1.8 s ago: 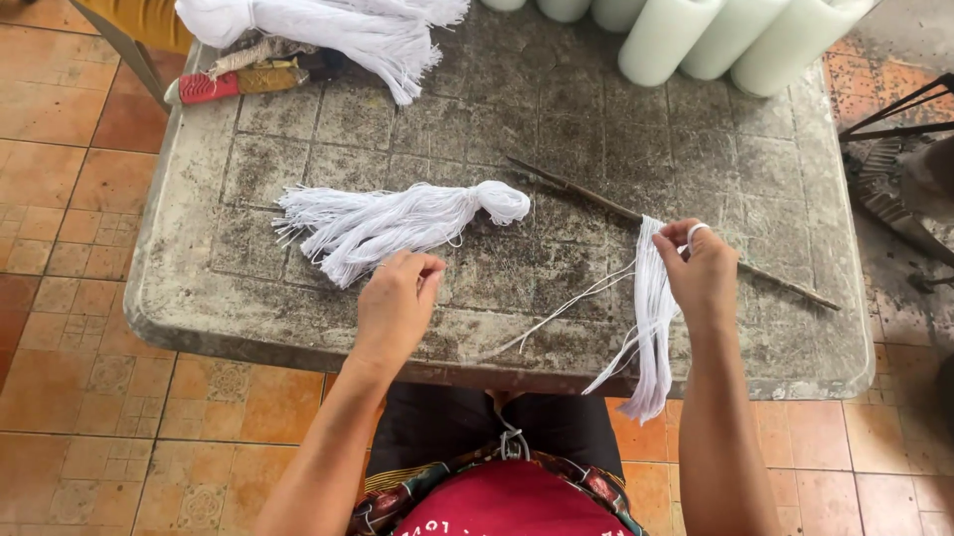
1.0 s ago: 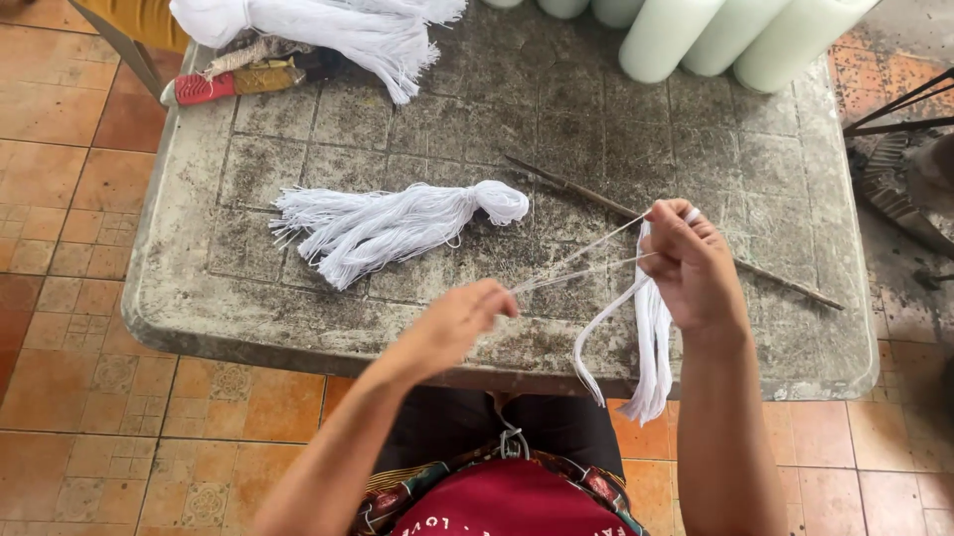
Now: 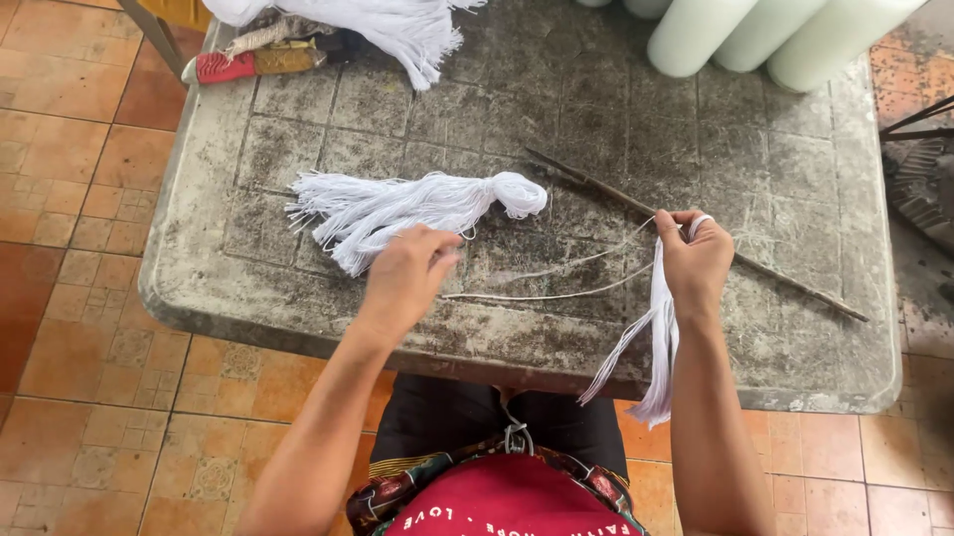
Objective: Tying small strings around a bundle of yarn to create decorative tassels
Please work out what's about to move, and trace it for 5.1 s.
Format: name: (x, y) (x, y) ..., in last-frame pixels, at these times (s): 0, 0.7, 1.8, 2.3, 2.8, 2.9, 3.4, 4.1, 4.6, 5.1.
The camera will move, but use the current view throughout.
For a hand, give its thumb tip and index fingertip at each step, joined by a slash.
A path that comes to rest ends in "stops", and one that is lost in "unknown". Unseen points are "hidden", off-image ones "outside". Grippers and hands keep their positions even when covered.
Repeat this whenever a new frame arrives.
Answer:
bunch of knotted white strings: (641, 325) (642, 322) (551, 300) (660, 355) (604, 295) (605, 319) (577, 364) (575, 357) (579, 356) (574, 348)
single white string: (559, 283) (568, 277) (614, 275) (564, 277) (571, 326) (542, 321) (543, 300) (554, 309) (561, 303) (559, 299)
left hand: (454, 262)/(457, 248) (491, 285)/(476, 276) (510, 294)/(509, 300) (478, 274)/(477, 269) (556, 362)/(566, 368) (556, 332)/(569, 324) (576, 341)/(555, 364) (579, 300)/(578, 296) (553, 280)/(551, 290) (549, 277)/(550, 288)
right hand: (662, 216)/(661, 223) (661, 227)/(664, 227) (515, 316)/(513, 304) (658, 275)/(672, 252) (558, 317)/(552, 302) (564, 343)/(553, 323) (584, 297)/(590, 295) (585, 300)/(582, 304) (597, 297)/(579, 303) (584, 297)/(579, 299)

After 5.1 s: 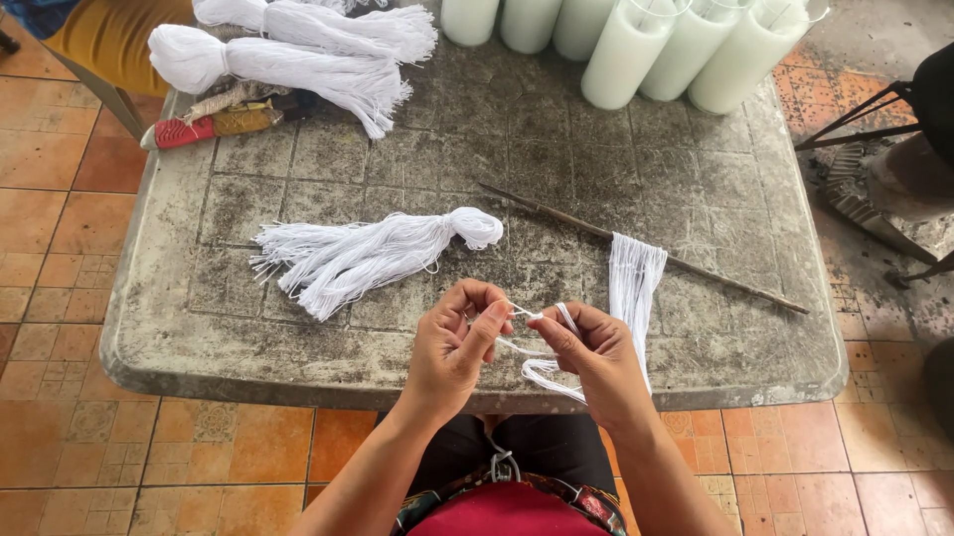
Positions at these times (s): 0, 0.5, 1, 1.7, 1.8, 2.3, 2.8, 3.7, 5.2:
tied white yarn bundle: (376, 252) (376, 252) (376, 252) (376, 252) (376, 252) (364, 250) (351, 245) (365, 265) (365, 265)
bunch of knotted white strings: (537, 369) (543, 373) (555, 345) (582, 317) (605, 299) (537, 319) (571, 300) (557, 424) (565, 329)
single white string: (517, 325) (534, 339) hidden hidden hidden hidden hidden hidden hidden
single white string: hidden hidden hidden hidden hidden hidden hidden (533, 460) (539, 305)
left hand: (503, 305)/(506, 315) (531, 338)/(521, 345) (561, 351)/(549, 327) (494, 309)/(503, 286) (457, 276)/(462, 266) (468, 235)/(464, 235) (450, 231)/(446, 229) (473, 250)/(491, 246) (422, 329)/(411, 332)
right hand: (541, 320)/(538, 322) (539, 350)/(533, 341) (594, 311)/(550, 294) (693, 283)/(696, 290) (769, 284)/(776, 273) (485, 240)/(485, 220) (486, 239)/(478, 226) (579, 400)/(608, 408) (449, 333)/(458, 328)

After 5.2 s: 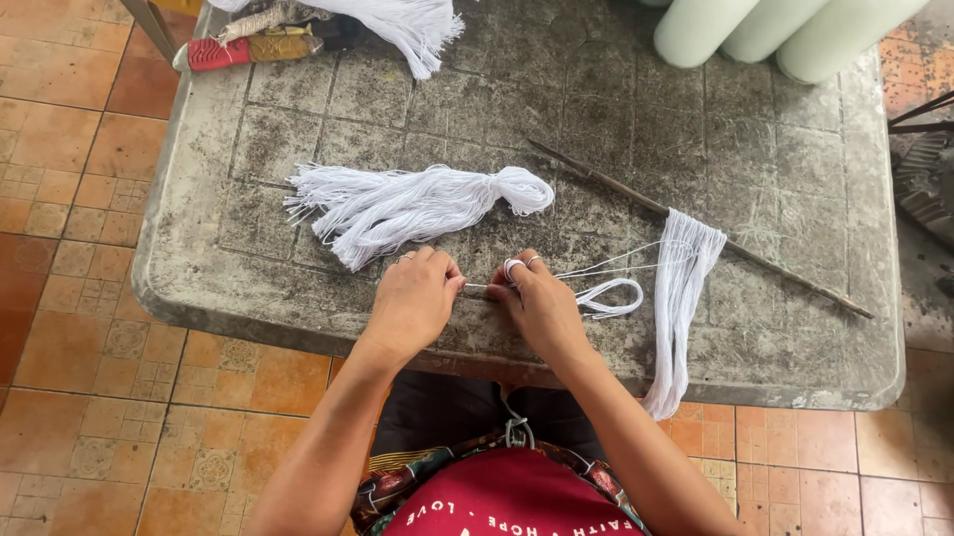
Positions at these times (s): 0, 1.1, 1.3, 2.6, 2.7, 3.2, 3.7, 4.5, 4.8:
bunch of knotted white strings: (614, 298) (581, 272) (667, 305) (581, 259) (589, 283) (568, 369) (605, 356) (569, 379) (572, 378)
single white string: (589, 270) (543, 276) (575, 245) (556, 308) (557, 311) (495, 378) (603, 282) (589, 288) (579, 294)
left hand: (461, 283)/(449, 284) (551, 301)/(569, 271) (471, 271)/(490, 279) (551, 345)/(561, 344) (576, 349)/(582, 349) (568, 293)/(571, 270) (598, 290)/(585, 293) (584, 281)/(580, 282) (569, 271)/(568, 285)
right hand: (489, 289)/(498, 285) (521, 275)/(559, 301) (716, 215)/(727, 245) (544, 286)/(547, 278) (554, 313)/(552, 300) (584, 299)/(583, 290) (603, 286)/(611, 285) (606, 280)/(592, 284) (599, 288)/(589, 293)

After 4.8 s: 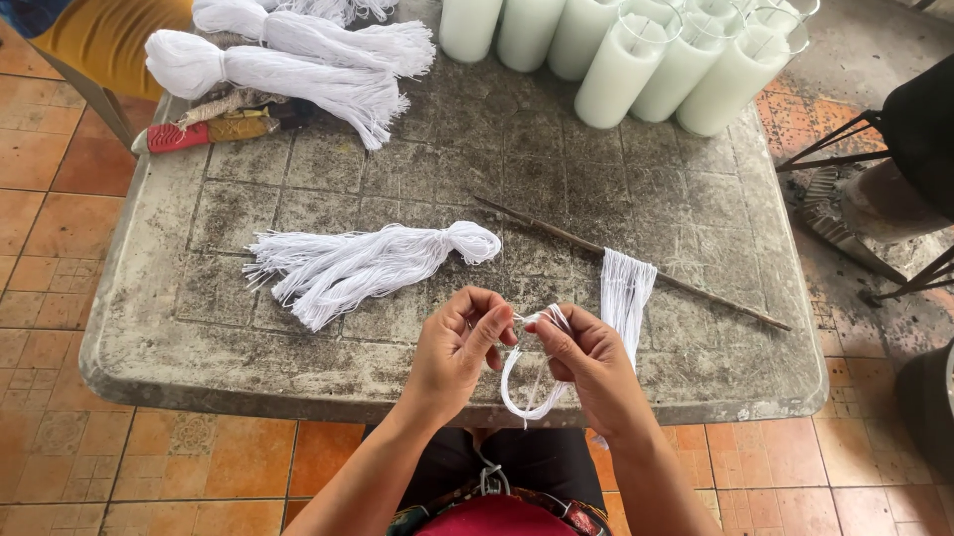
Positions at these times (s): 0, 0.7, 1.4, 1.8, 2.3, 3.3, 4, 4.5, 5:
bunch of knotted white strings: (525, 409) (538, 408) (546, 401) (547, 369) (550, 362) (508, 332) (548, 398) (585, 361) (584, 333)
single white string: (522, 331) (525, 430) (531, 324) hidden hidden hidden hidden hidden hidden
single white string: hidden hidden hidden hidden hidden (476, 270) (514, 380) (496, 316) (469, 317)
left hand: (509, 310)/(510, 323) (526, 315)/(523, 332) (520, 313)/(514, 322) (549, 341)/(535, 334) (544, 352)/(553, 357) (471, 276)/(467, 262) (519, 303)/(546, 280) (412, 322)/(415, 309) (441, 332)/(432, 335)
right hand: (539, 323)/(532, 329) (530, 344)/(523, 337) (542, 333)/(541, 335) (583, 296)/(544, 300) (562, 321)/(506, 302) (486, 261)/(488, 270) (527, 292)/(532, 297) (569, 285)/(585, 262) (479, 325)/(482, 315)

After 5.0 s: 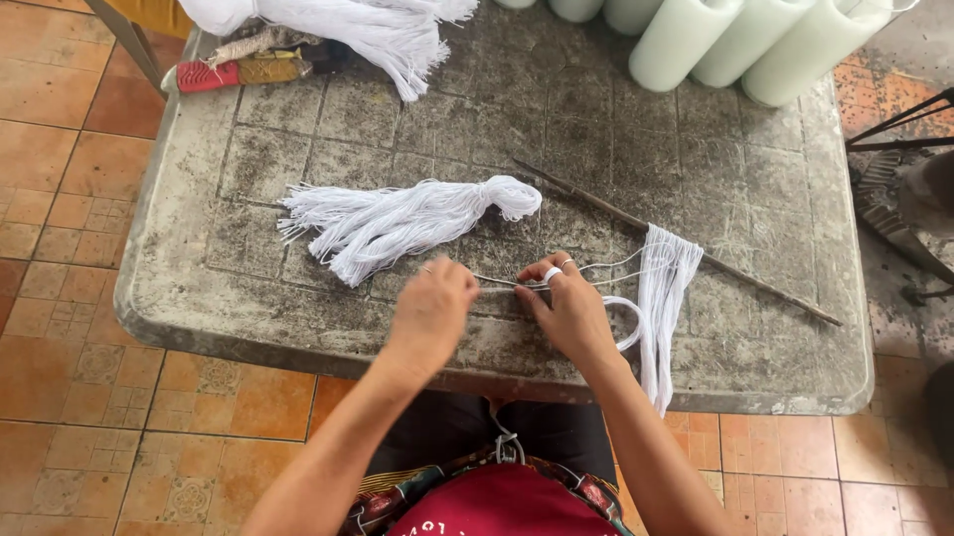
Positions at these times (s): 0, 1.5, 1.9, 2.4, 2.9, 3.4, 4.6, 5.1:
bunch of knotted white strings: (629, 310) (582, 302) (572, 309) (602, 303) (592, 286) (608, 307) (557, 362) (555, 360)
single white string: (507, 284) (610, 284) (610, 281) (556, 331) (542, 306) (512, 321) (576, 301) (572, 300)
left hand: (476, 298)/(466, 300) (532, 303)/(524, 303) (527, 292)/(519, 301) (542, 332)/(559, 306) (520, 303)/(511, 303) (555, 340)/(564, 342) (566, 296)/(568, 295) (561, 292)/(559, 299)
right hand: (517, 293)/(521, 283) (525, 311)/(528, 310) (514, 323)/(519, 323) (541, 304)/(547, 297) (532, 308)/(541, 302) (548, 329)/(538, 323) (579, 307)/(576, 309) (586, 291)/(572, 303)

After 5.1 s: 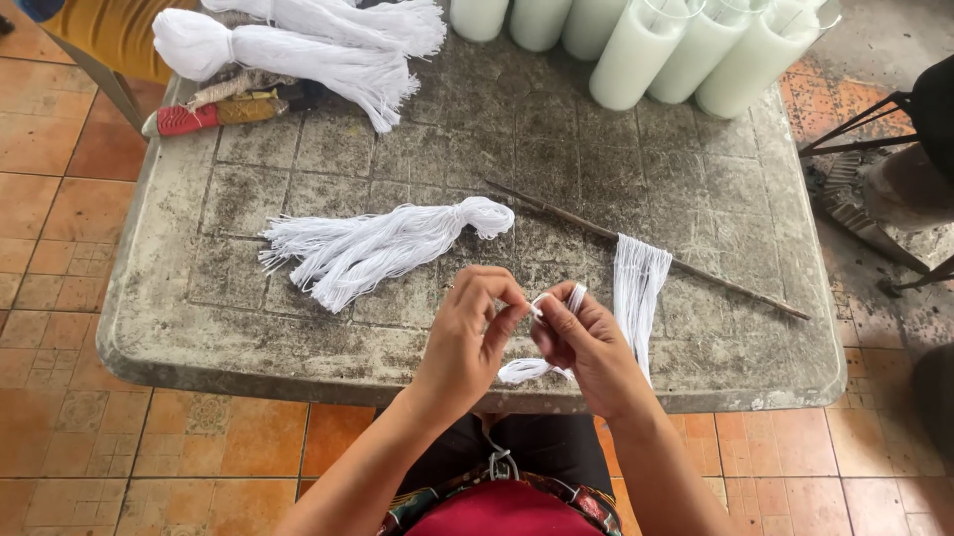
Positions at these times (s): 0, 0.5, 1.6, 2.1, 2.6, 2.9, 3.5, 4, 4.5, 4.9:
tied white yarn bundle: (388, 241) (388, 241) (388, 241) (373, 248) (382, 245) (384, 250) (381, 252) stops
bunch of knotted white strings: (525, 368) (538, 364) (571, 315) (579, 363) (533, 319) (517, 303) (483, 271) (505, 276) (595, 415) (614, 310)
single white string: hidden hidden hidden hidden hidden hidden hidden (504, 255) (535, 411) (524, 303)
left hand: (522, 301)/(520, 308) (482, 290)/(474, 278) (554, 335)/(549, 334) (460, 221)/(456, 217) (465, 250)/(468, 229) (464, 256)/(465, 241) (469, 270)/(463, 244) (464, 262)/(457, 242) (518, 278)/(546, 247) (429, 317)/(446, 304)
right hand: (550, 299)/(539, 311) (551, 306)/(546, 309) (620, 280)/(572, 255) (680, 374)/(613, 436) unknown

